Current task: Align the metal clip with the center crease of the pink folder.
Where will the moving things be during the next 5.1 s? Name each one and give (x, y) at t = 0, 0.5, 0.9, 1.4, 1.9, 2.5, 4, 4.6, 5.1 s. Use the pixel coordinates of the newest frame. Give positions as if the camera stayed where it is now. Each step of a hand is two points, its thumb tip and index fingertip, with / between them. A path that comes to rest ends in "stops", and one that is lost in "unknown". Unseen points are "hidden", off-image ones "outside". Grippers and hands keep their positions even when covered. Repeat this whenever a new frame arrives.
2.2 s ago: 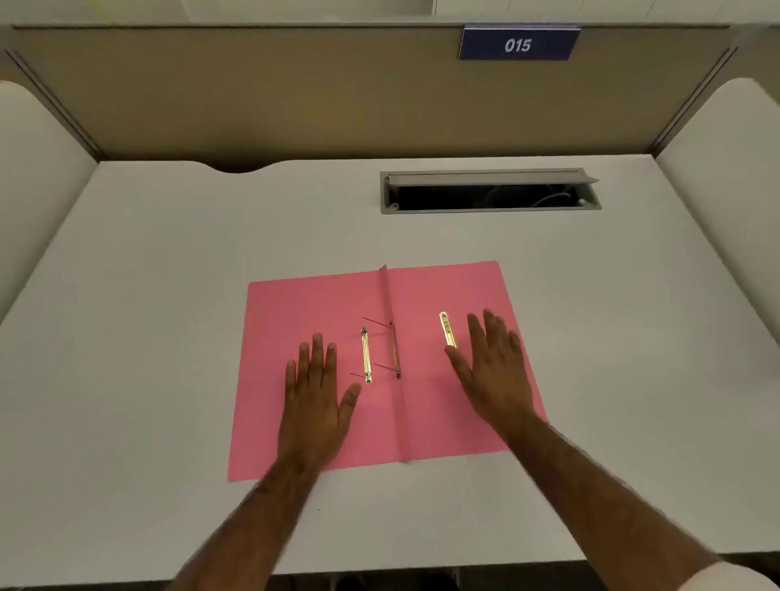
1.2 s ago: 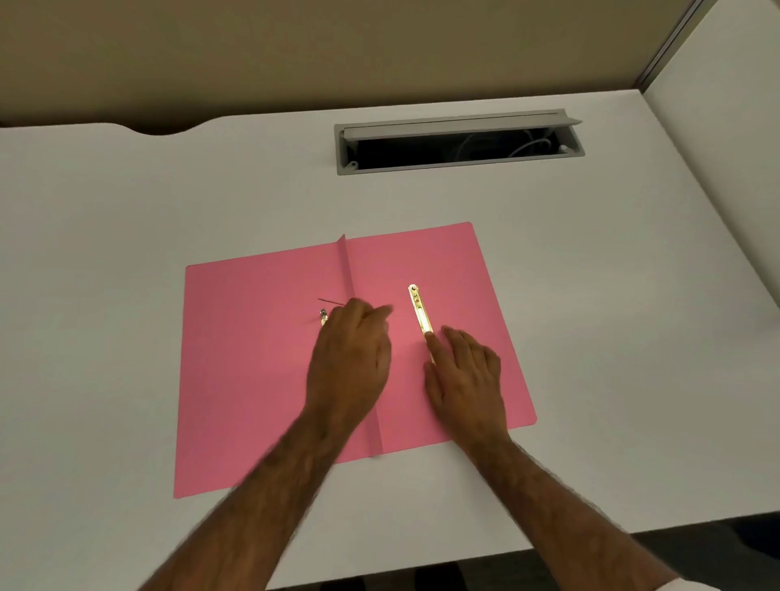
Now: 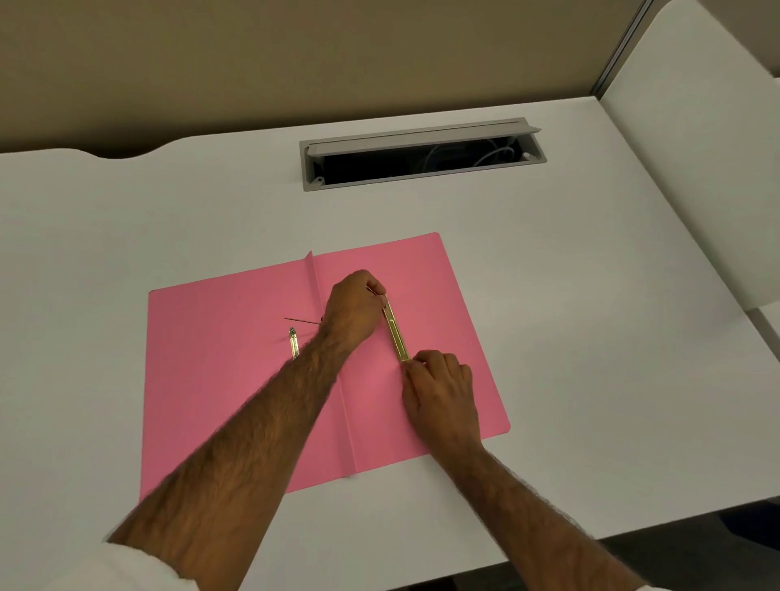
gold metal clip bar: (395, 333) (360, 355) (359, 354) (358, 355) (350, 339) (330, 337) (330, 335) (323, 337) (317, 335)
left hand: (377, 298)/(380, 294) (327, 308)/(338, 297) (299, 352)/(301, 343) (322, 349)/(323, 328) (338, 353)/(331, 324) (330, 357)/(334, 327) (321, 344)/(324, 351) (300, 324)/(310, 321) (317, 376)/(321, 362)
right hand: (412, 376)/(413, 370) (370, 363)/(363, 351) (367, 362)/(362, 356) (365, 363)/(362, 357) (357, 343)/(353, 345) (337, 337)/(337, 337) (338, 337)/(338, 338) (329, 334)/(329, 330) (320, 335)/(327, 326)

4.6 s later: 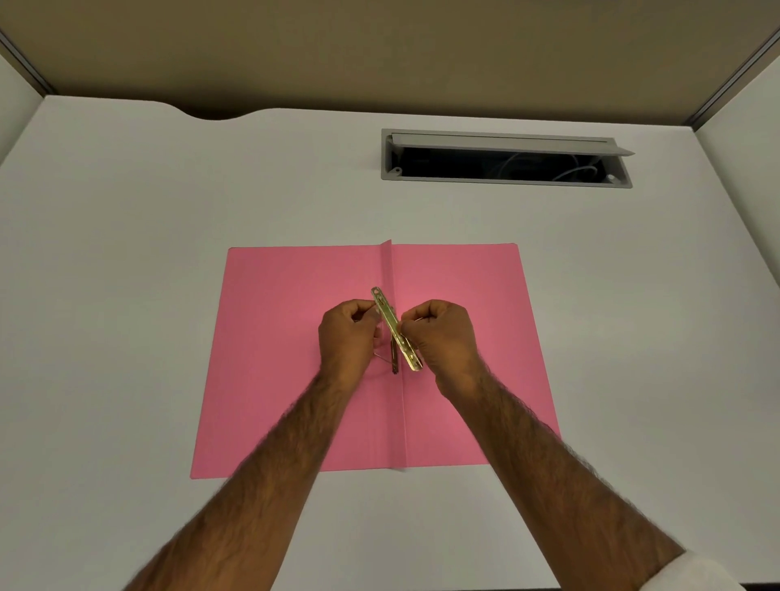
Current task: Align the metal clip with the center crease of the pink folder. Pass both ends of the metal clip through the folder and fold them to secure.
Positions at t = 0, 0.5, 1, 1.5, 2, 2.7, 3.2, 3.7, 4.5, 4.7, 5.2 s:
left hand: (372, 313)/(381, 310) (384, 367)/(389, 354) (389, 358)/(393, 352) (389, 352)/(394, 346) (383, 347)/(390, 348) (393, 354)/(395, 323) (384, 363)/(391, 334) (386, 362)/(390, 330) (388, 360)/(397, 318) (389, 358)/(399, 317) (384, 362)/(392, 327)
right hand: (403, 328)/(404, 324) (395, 327)/(401, 320) (394, 329)/(402, 323) (395, 328)/(402, 321) (396, 337)/(403, 326) (408, 342)/(401, 341) (407, 315)/(399, 295) (409, 302)/(408, 304) (403, 294)/(399, 293) stops

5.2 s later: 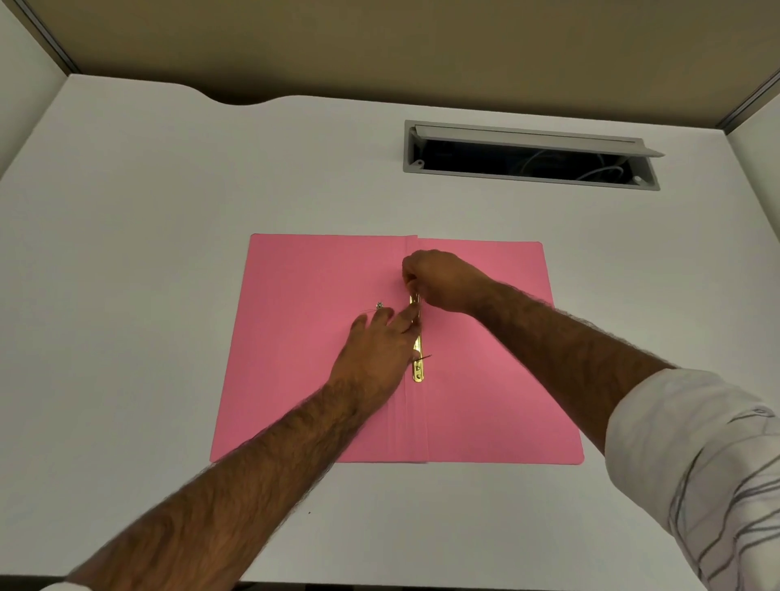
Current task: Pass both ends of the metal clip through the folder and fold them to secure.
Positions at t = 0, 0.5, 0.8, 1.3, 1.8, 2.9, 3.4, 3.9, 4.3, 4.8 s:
right hand: (423, 284)/(414, 285) (421, 297)/(422, 292) (419, 296)/(416, 290) (418, 285)/(423, 283) (435, 338)/(422, 330) (431, 369)/(422, 368) (428, 386)/(420, 375) (417, 401)/(419, 394) (417, 416)/(424, 386) (422, 409)/(424, 390)

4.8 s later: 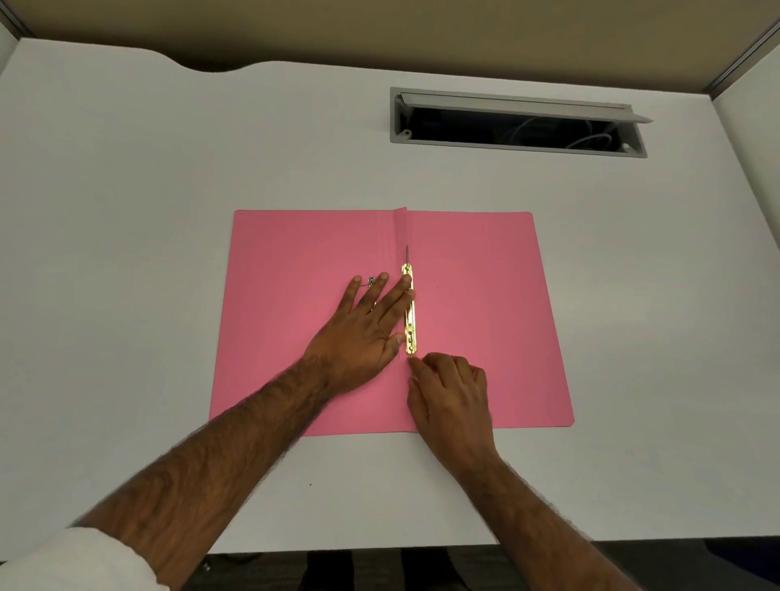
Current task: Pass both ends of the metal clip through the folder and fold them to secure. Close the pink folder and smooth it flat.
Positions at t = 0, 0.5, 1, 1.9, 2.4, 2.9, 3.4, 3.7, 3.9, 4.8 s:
pink paper folder: (390, 317) (390, 317) (396, 321) (408, 299) hidden (643, 272) (552, 310) (564, 315) (558, 314) (540, 308)
left hand: (400, 333)/(408, 289) (366, 310)/(366, 271) (236, 225)/(224, 214) (185, 222)/(249, 245) (352, 199)/(377, 176) (450, 304)/(419, 256) (455, 320)/(427, 268) (460, 323)/(431, 272) (457, 321)/(433, 271) (422, 343)/(422, 320)
right hand: (418, 381)/(419, 362) (414, 384)/(422, 350) (399, 379)/(408, 343) (393, 349)/(413, 303) (513, 220)/(468, 214) (604, 233)/(550, 231) (542, 321)/(547, 300) (511, 331)/(542, 294) (484, 348)/(516, 306) (494, 349)/(515, 308)

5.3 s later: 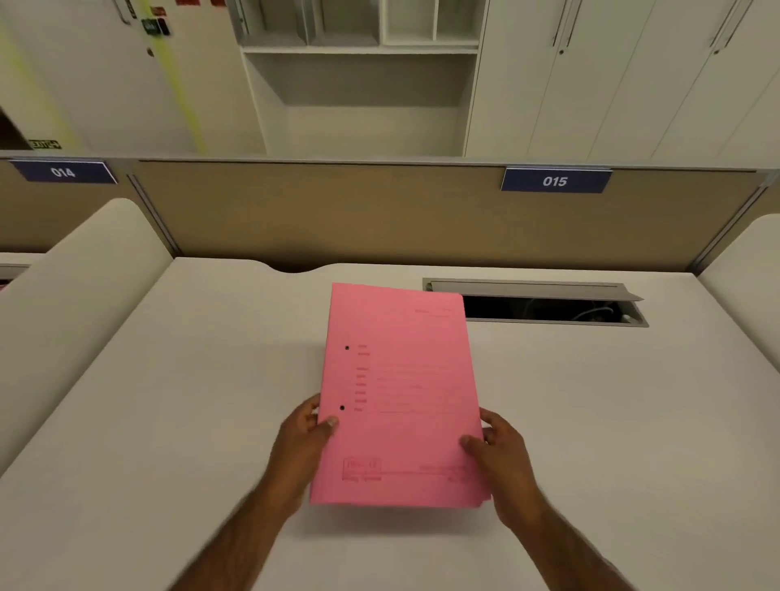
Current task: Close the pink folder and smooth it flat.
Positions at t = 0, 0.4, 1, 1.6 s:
pink paper folder: (400, 392) (349, 331) (349, 320) (352, 317)
left hand: (336, 423)/(340, 398) (296, 344)/(299, 334) (301, 326)/(300, 323) (317, 328)/(306, 309)
right hand: (468, 445)/(469, 414) (400, 357)/(400, 343) (387, 338)/(391, 328) (378, 339)/(398, 325)

